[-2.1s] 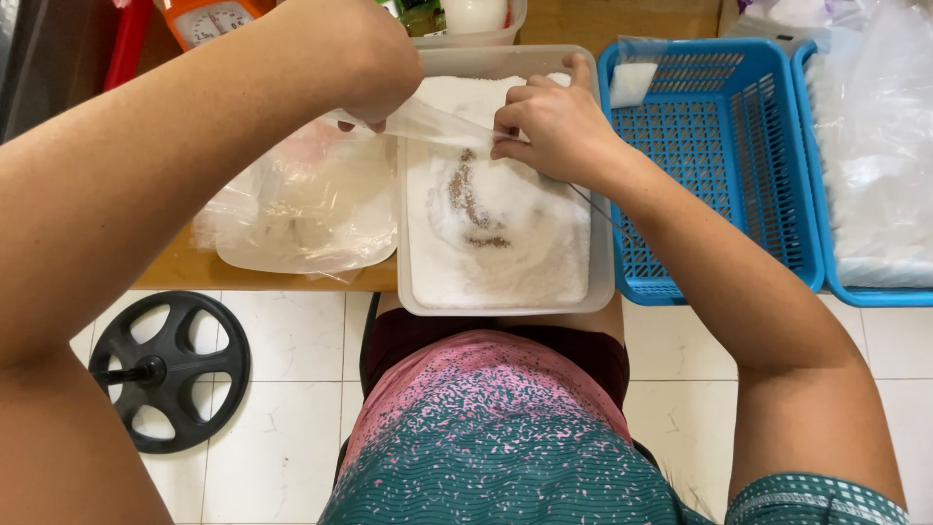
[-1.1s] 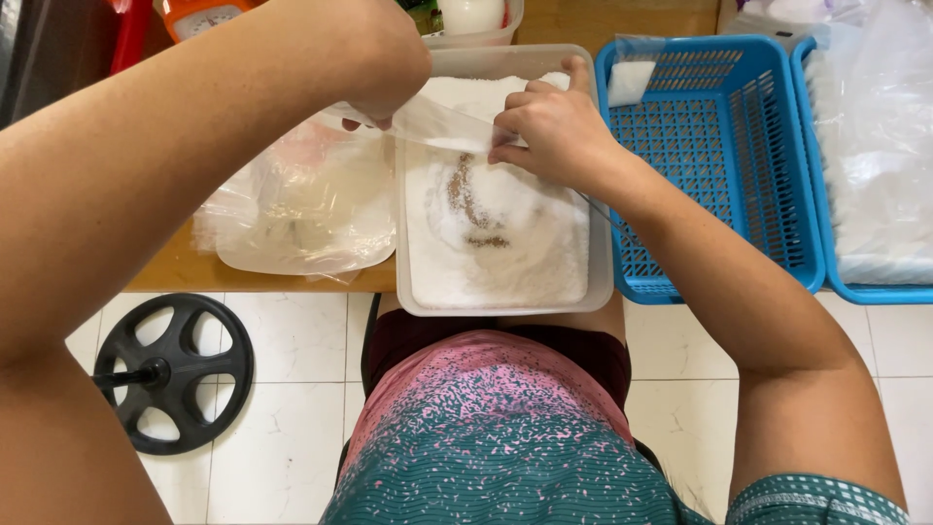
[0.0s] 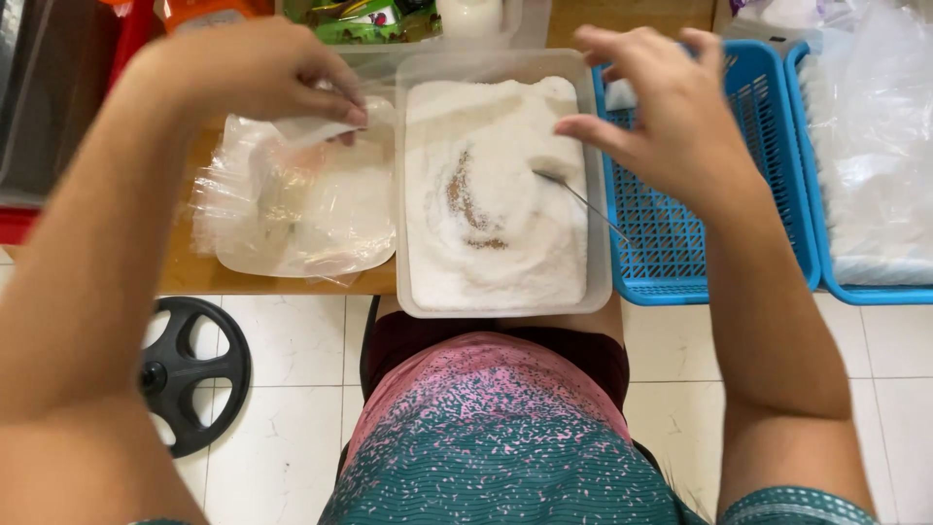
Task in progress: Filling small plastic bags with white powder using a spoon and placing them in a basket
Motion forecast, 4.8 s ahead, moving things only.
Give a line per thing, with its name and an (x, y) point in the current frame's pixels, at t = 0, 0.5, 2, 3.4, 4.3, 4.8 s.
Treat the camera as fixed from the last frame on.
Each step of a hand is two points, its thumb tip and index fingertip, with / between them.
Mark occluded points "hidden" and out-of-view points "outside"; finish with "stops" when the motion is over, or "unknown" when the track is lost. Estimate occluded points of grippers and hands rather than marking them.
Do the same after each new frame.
small clear plastic bag of white powder: (318, 128) (479, 179) (503, 219) (515, 213) (523, 215) (518, 221)
left hand: (364, 118)/(352, 134) (496, 159)/(514, 142) (480, 166)/(537, 162) (512, 223)/(515, 214) (512, 240)/(516, 222) (503, 231)/(506, 226)
right hand: (556, 131)/(577, 40) (468, 237)/(469, 201) (478, 268)/(479, 284) (515, 227)/(520, 246) (491, 259)/(493, 285) (497, 248)/(492, 274)

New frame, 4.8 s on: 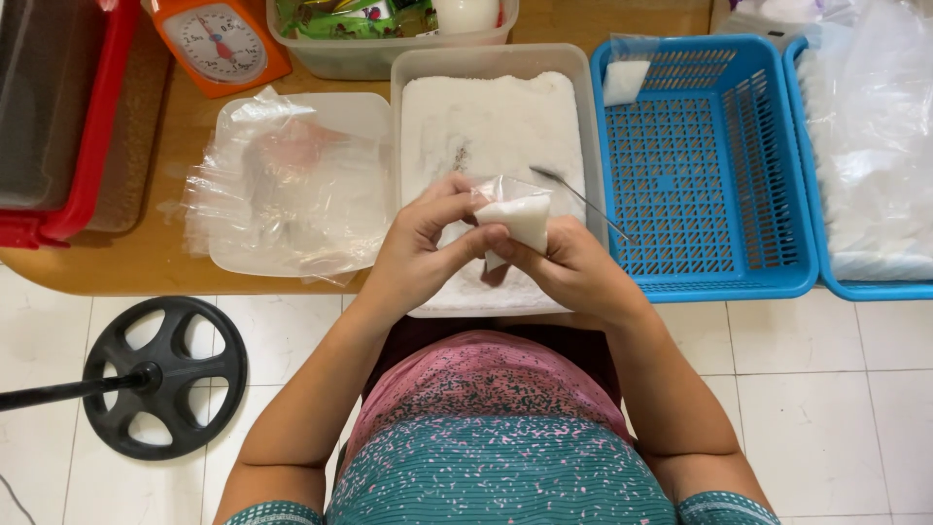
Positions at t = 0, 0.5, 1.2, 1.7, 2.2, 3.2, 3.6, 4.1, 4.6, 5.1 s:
small clear plastic bag of white powder: (515, 219) (511, 227) (500, 235) (499, 224) (498, 232) (508, 235) (500, 236) (497, 232) (499, 231) (506, 224)
left hand: (500, 229)/(502, 224) (495, 221)/(517, 202) (480, 185)/(521, 186) (487, 181)/(514, 150) (482, 212)/(514, 184) (505, 223)/(535, 180) (482, 195)/(532, 194) (486, 186)/(526, 197) (482, 176)/(532, 183) (504, 211)/(532, 174)
right hand: (493, 247)/(489, 273) (491, 252)/(491, 275) (495, 243)/(493, 266) (508, 229)/(486, 253) (504, 245)/(489, 268) (507, 256)/(500, 276) (500, 250)/(501, 269) (485, 269)/(487, 284) (488, 256)/(479, 265) (499, 236)/(484, 268)

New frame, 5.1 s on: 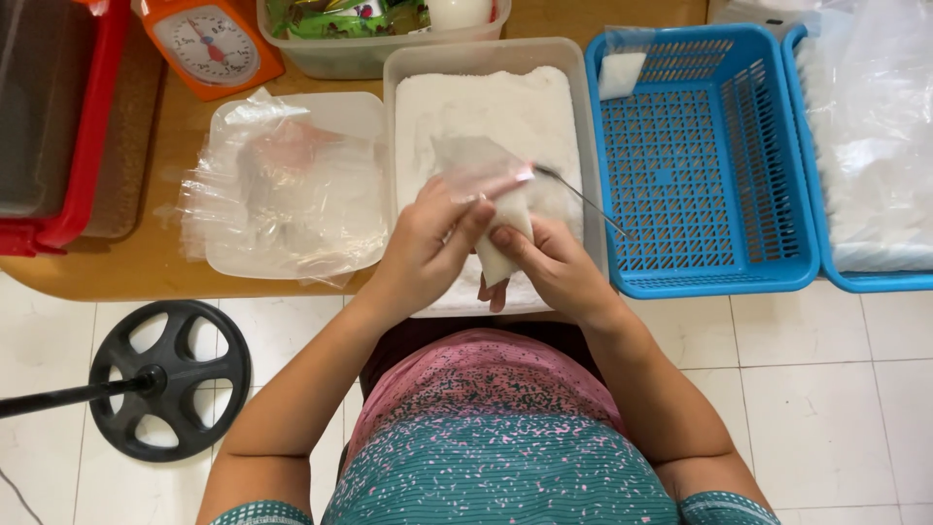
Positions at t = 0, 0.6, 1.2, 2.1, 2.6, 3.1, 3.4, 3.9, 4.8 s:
small clear plastic bag of white powder: (500, 222) (503, 228) (492, 237) (484, 223) (471, 215) (478, 218) (491, 227) (499, 221) (494, 238)
left hand: (498, 208)/(525, 171) (500, 225)/(516, 164) (475, 192)/(525, 203) (457, 171)/(501, 169) (439, 162)/(485, 161) (449, 167)/(495, 168) (472, 174)/(523, 174) (496, 212)/(526, 172) (466, 190)/(513, 189)
right hand: (494, 234)/(480, 266) (494, 249)/(486, 276) (488, 257)/(489, 270) (487, 251)/(486, 280) (494, 250)/(486, 273) (498, 262)/(508, 246) (487, 244)/(484, 258) (499, 225)/(485, 256) (489, 251)/(489, 254)

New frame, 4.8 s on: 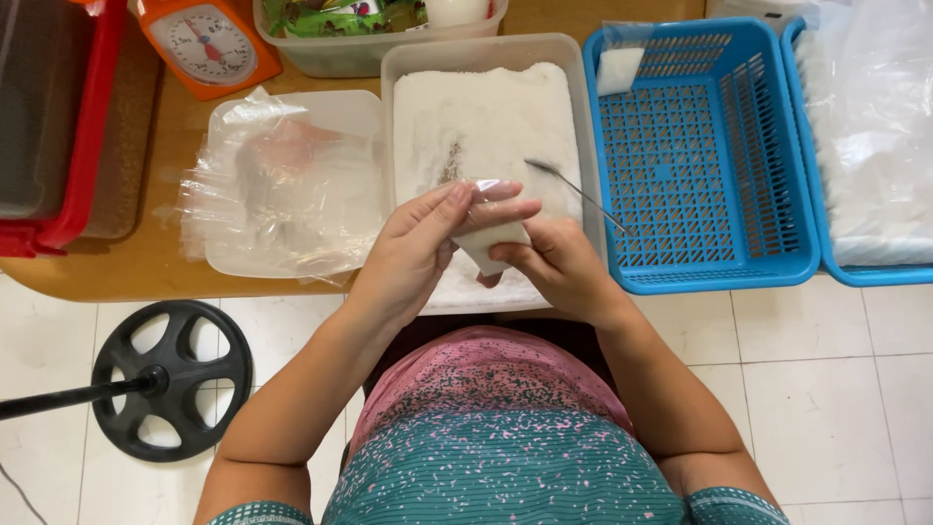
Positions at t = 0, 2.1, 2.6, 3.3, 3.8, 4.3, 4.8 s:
small clear plastic bag of white powder: (493, 236) hidden hidden (667, 48) stops
left hand: (465, 189)/(511, 187) (451, 145)/(463, 112) (454, 144)/(466, 110) (335, 181)/(319, 176) (372, 209)/(339, 199) (358, 163)/(349, 171) (362, 185)/(335, 180)

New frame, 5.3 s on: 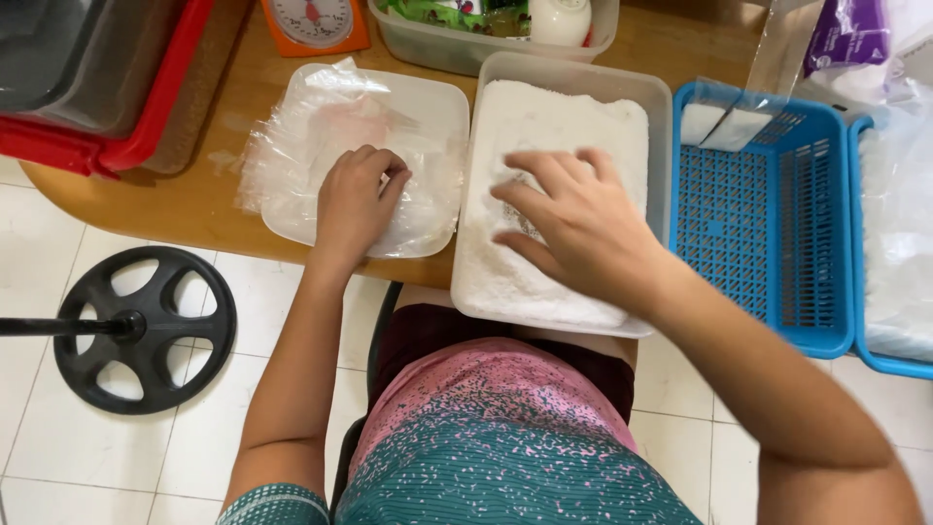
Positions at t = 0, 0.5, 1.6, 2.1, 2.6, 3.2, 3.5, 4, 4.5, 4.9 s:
empty clear plastic bag: hidden hidden (348, 151) (186, 47) (431, 99) (568, 181) (561, 186) (503, 181) (491, 161) (490, 161)
empty clear plastic bag: hidden hidden (325, 145) (141, 12) (312, 63) (348, 114) (341, 105) (344, 121) stops
left hand: (404, 175)/(399, 179) (375, 148)/(366, 157) (343, 133)/(348, 138) (189, 40)/(219, 49) (322, 73)/(367, 75) (376, 111)/(386, 118) (348, 93)/(382, 97) (520, 191)/(498, 120) (483, 156)/(481, 111) (493, 182)/(492, 138)
right hand: (494, 237)/(496, 189) (420, 142)/(398, 108) (407, 140)/(392, 98) (389, 163)/(368, 47) (529, 172)/(520, 168) (597, 197)/(589, 193) (580, 194)/(581, 190) (500, 173)/(508, 177) stops

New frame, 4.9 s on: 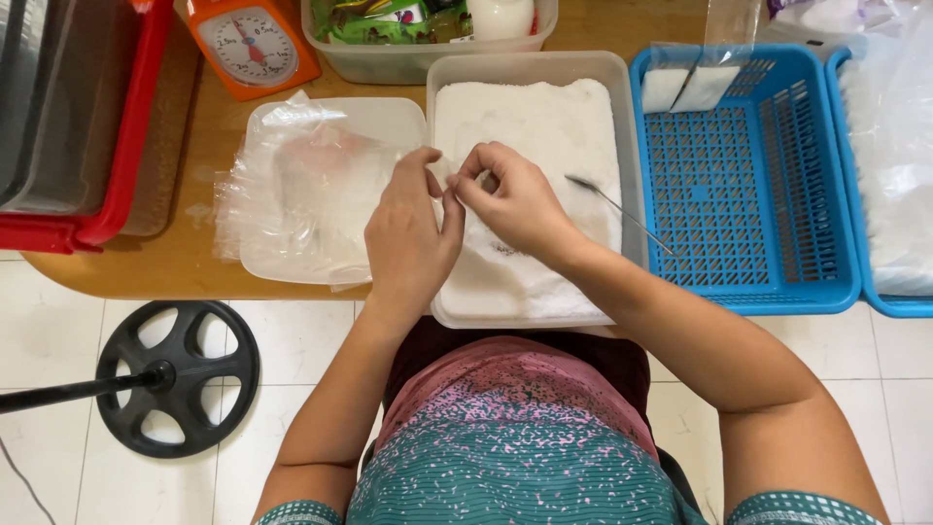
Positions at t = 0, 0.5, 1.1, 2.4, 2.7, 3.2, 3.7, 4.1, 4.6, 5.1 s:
metal spoon: (618, 209) (618, 209) (618, 209) (606, 190) (646, 187) (577, 196) (559, 197) (602, 206) (577, 216) (488, 201)
empty clear plastic bag: (440, 175) (440, 173) (463, 175) (460, 172) (466, 171) (463, 172) (460, 171) (458, 169) (455, 171) (391, 166)
left hand: (446, 196)/(436, 153) (436, 177)/(433, 180) (468, 172)/(466, 175) (480, 172)/(481, 170) (486, 174)/(486, 172) (485, 174)/(486, 173) (484, 173)/(486, 170) (482, 169)/(484, 169) (488, 175)/(488, 175) (451, 170)/(453, 167)
right hand: (455, 184)/(461, 188) (452, 207)/(465, 199) (476, 193)/(488, 197) (614, 193)/(605, 184) (678, 186)/(666, 184) (594, 201)/(584, 196) (587, 205)/(575, 195) (659, 224)/(638, 213) (623, 238)/(605, 226) (513, 228)/(501, 214)

